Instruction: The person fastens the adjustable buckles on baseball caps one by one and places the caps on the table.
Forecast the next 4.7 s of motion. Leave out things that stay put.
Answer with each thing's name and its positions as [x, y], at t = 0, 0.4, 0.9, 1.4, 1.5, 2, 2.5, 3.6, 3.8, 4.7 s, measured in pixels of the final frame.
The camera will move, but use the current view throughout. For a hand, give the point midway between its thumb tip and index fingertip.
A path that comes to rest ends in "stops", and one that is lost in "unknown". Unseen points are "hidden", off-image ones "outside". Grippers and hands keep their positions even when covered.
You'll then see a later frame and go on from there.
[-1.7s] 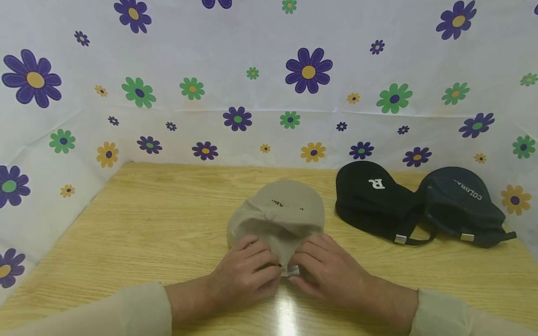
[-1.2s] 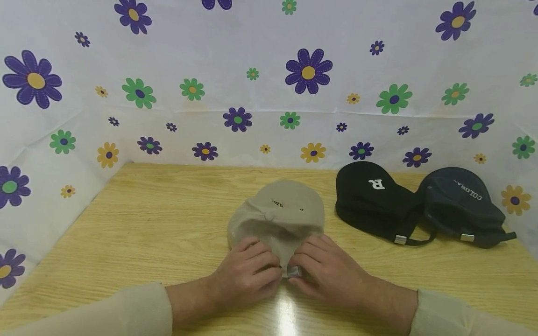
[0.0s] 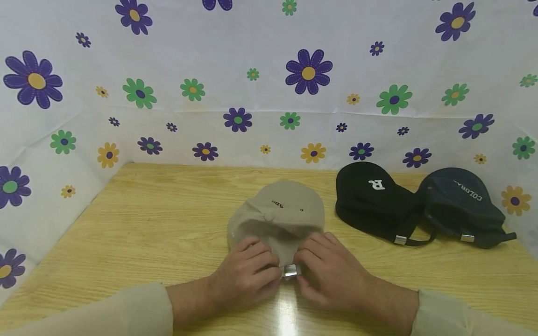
right hand: [290, 262] [289, 260] [288, 261] [286, 263] [285, 264] [283, 269] [285, 268] [290, 270] [291, 271] [278, 275]

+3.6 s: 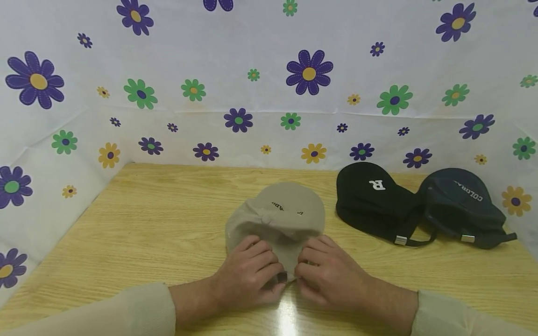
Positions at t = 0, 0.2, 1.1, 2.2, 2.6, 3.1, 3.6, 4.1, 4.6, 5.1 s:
right hand: [290, 270] [292, 271] [279, 275] [284, 270] [286, 269] [287, 270] [288, 271] [291, 270] [282, 271] [282, 272]

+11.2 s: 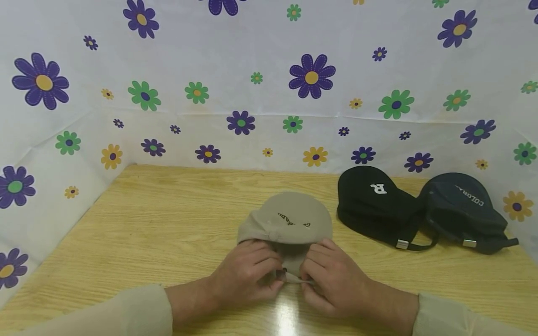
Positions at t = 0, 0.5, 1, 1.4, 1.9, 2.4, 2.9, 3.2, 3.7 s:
beige baseball cap: [285, 230] [285, 230] [285, 229] [287, 227] [287, 226] [290, 227] [291, 222] [293, 222] hidden
left hand: [272, 266] [271, 264] [273, 264] [282, 268] [285, 268] [281, 264] [281, 255] [272, 242] unknown
right hand: [294, 272] [293, 271] [282, 267] [281, 270] [283, 267] [288, 261] [291, 257] [293, 255] unknown

